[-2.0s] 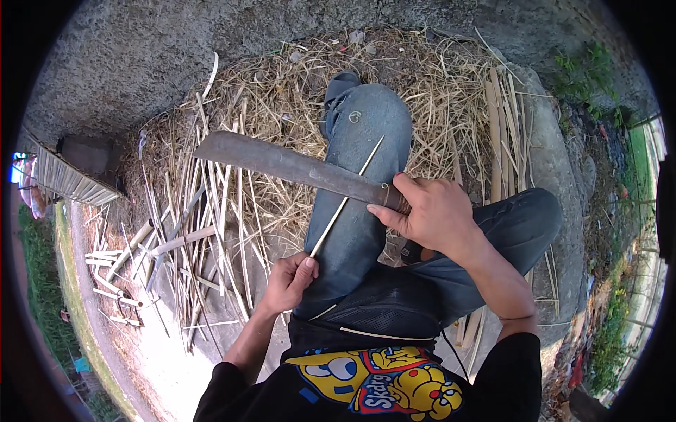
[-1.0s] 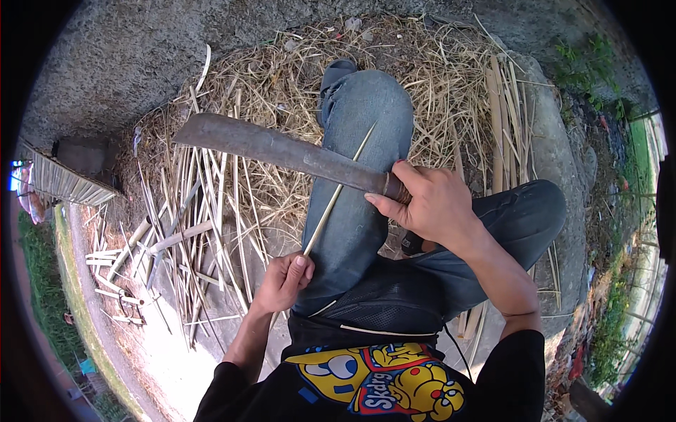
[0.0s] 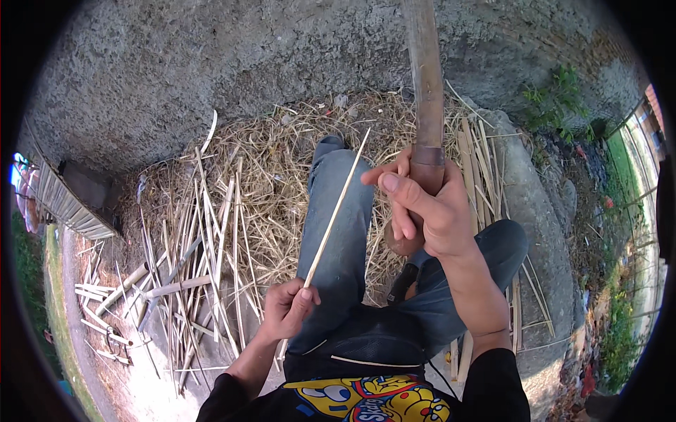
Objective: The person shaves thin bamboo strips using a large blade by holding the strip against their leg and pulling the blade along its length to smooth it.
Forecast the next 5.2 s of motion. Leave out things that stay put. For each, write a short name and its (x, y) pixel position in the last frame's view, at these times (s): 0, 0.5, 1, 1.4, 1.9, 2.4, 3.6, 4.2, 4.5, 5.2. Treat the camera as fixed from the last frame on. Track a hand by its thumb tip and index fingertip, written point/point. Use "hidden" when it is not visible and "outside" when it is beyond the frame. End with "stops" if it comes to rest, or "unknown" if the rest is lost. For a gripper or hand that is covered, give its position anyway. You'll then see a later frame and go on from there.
machete with wooden handle: (428, 90) (484, 62) (496, 83) (492, 87) (489, 90) (384, 120) (307, 185) (317, 159) (319, 154) (319, 147)
thin pointed bamboo strip: (327, 232) (361, 242) (376, 241) (377, 238) (370, 238) (315, 219) (343, 227) stops
left hand: (306, 286)/(313, 300) (313, 287)/(328, 250) outside/(365, 399) outside (341, 287)/(342, 270) (296, 262)/(312, 260) (336, 249)/(343, 247) stops
right hand: (385, 177)/(397, 177) (420, 144)/(437, 134) (442, 143)/(454, 133) (438, 142)/(448, 134) (447, 132)/(454, 127) (383, 187)/(402, 182) (358, 220)/(389, 213) (359, 223)/(388, 213) (362, 215)/(393, 209) (360, 223)/(387, 213)

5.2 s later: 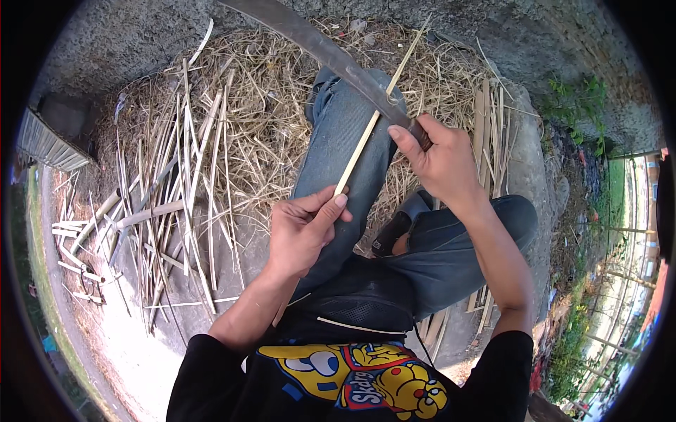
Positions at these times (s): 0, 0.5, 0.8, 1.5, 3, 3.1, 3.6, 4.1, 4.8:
machete with wooden handle: (338, 61) (291, 186) (288, 188) (300, 164) (295, 191) (297, 155) (295, 135) (315, 113) (369, 18)
thin pointed bamboo strip: (350, 167) (349, 163) (350, 162) (347, 157) (338, 164) (338, 154) (327, 145) (331, 156) (331, 153)
left hand: (339, 196)/(347, 189) (335, 198)/(343, 191) (340, 199)/(345, 190) (332, 197)/(341, 190) (320, 200)/(336, 205) (320, 196)/(336, 198) (315, 187)/(330, 181) (319, 199)/(333, 192) (311, 201)/(328, 207)
right hand: (375, 163)/(406, 157) (362, 194)/(397, 180) (362, 195)/(394, 182) (372, 168)/(404, 158) (355, 213)/(390, 188) (361, 200)/(396, 178) (348, 193)/(386, 172) (374, 151)/(411, 143) (433, 93)/(448, 113)

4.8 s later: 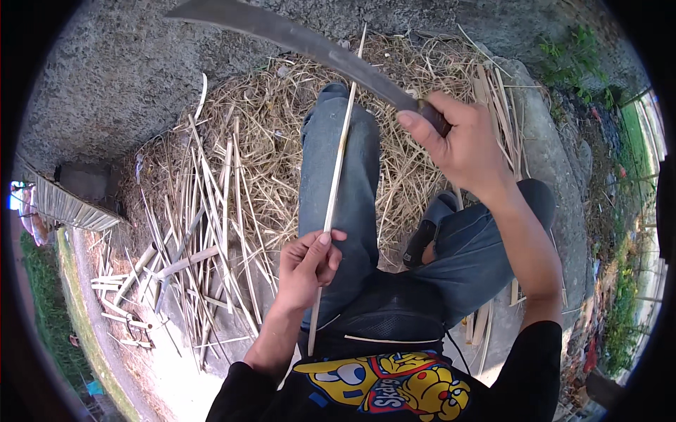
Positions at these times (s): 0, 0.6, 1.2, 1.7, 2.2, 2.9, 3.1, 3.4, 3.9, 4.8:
machete with wooden handle: (327, 53) (305, 235) (311, 255) (300, 233) (300, 172) (303, 124) (308, 236) (312, 226) (315, 164) (315, 120)
thin pointed bamboo strip: (335, 185) (331, 198) (337, 212) (334, 214) (325, 209) (339, 208) (350, 200) (349, 189) (341, 194) (335, 192)
left hand: (325, 231)/(342, 234) (317, 243)/(340, 252) (321, 267)/(333, 285) (319, 256)/(331, 280) (315, 257)/(327, 277) (328, 251)/(338, 271) (335, 247)/(344, 268) (332, 246)/(340, 267) (321, 256)/(322, 278) (320, 248)/(319, 267)
right hand: (405, 109)/(432, 120) (359, 255)/(385, 222) (379, 264)/(387, 229) (373, 247)/(396, 211) (366, 213)/(390, 178) (372, 173)/(407, 149) (372, 211)/(401, 178) (379, 212)/(410, 179) (392, 198)/(424, 170) (381, 164)/(412, 140)

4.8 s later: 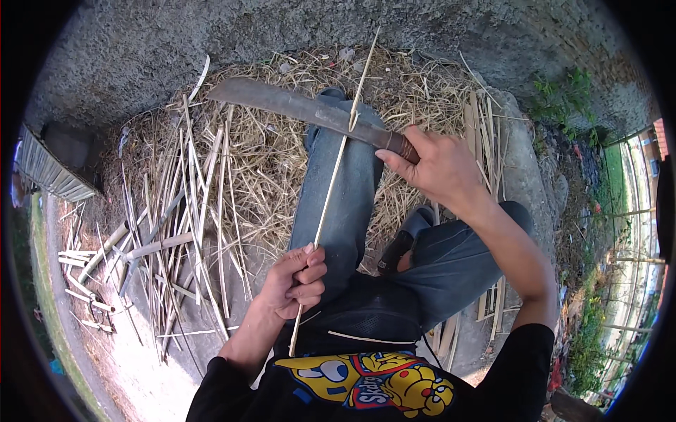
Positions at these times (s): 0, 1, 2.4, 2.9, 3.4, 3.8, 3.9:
machete with wooden handle: (322, 114) (297, 204) (299, 194) (455, 60) (454, 84) (425, 76) (391, 78)
thin pointed bamboo strip: (331, 187) (342, 185) (334, 185) (312, 188) (313, 172) (326, 181) (334, 173)
left hand: (309, 241)/(307, 260) (315, 249)/(328, 260) (307, 256)/(301, 273) (280, 265)/(278, 283) (286, 238)/(294, 264) (298, 231)/(303, 259) (298, 232)/(298, 258)
right hand: (380, 165)/(410, 147) (367, 226)/(393, 200) (364, 222)/(395, 200) (458, 81)/(456, 103) (446, 111)/(445, 115) (432, 123)/(430, 128) (422, 128)/(418, 138)

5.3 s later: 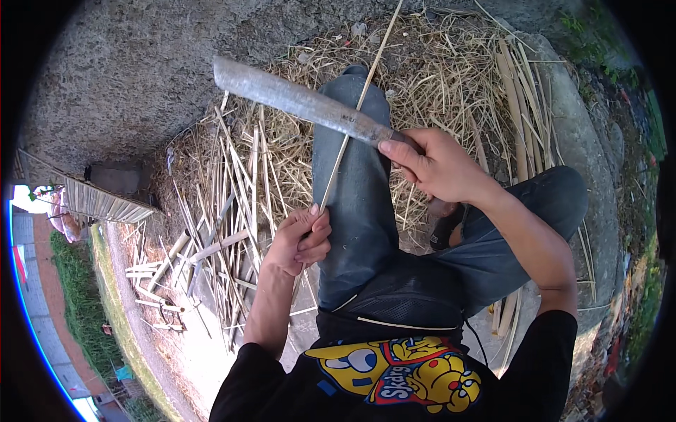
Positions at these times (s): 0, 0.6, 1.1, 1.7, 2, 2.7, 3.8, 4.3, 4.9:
machete with wooden handle: (327, 112) (337, 115) (309, 177) (331, 102) (338, 83) (326, 117) (309, 173) (315, 135) (308, 166)
thin pointed bamboo strip: (341, 153) (337, 153) (334, 153) (346, 132) (354, 128) (356, 121) (344, 136) (345, 124) (351, 115)
right hand: (384, 144)/(405, 170) (390, 143)/(409, 174) (362, 197)/(386, 213) (387, 143)/(403, 172) (395, 127)/(407, 158) (381, 158)/(400, 186) (361, 199)/(382, 220) (368, 179)/(385, 209) (361, 196)/(379, 222)

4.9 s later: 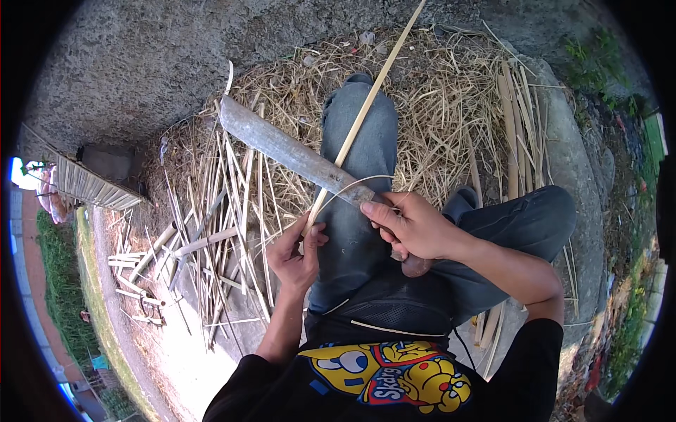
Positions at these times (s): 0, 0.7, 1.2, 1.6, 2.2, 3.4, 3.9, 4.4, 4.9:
machete with wooden handle: (314, 167) (300, 194) (329, 105) (334, 107) (370, 88) (381, 105) (361, 124) (365, 115) (366, 115)
thin pointed bamboo strip: (359, 121) (400, 134) (402, 137) (399, 137) (400, 140) (388, 133) (389, 132) (392, 131) (398, 128)
left hand: (311, 222)/(310, 210) (318, 217)/(321, 208) (293, 212)/(297, 210) (273, 224)/(267, 206) (278, 230)/(283, 235) (289, 242)/(295, 254) (293, 236)/(300, 252) (290, 231)/(297, 248) (286, 230)/(292, 244)
right hand: (365, 200)/(379, 228) (353, 222)/(368, 242) (356, 176)/(376, 169) (357, 175)/(375, 162) (413, 147)/(421, 149) (421, 159)/(424, 177) (406, 177)/(413, 191) (407, 169)/(414, 187) (407, 170)/(417, 186)

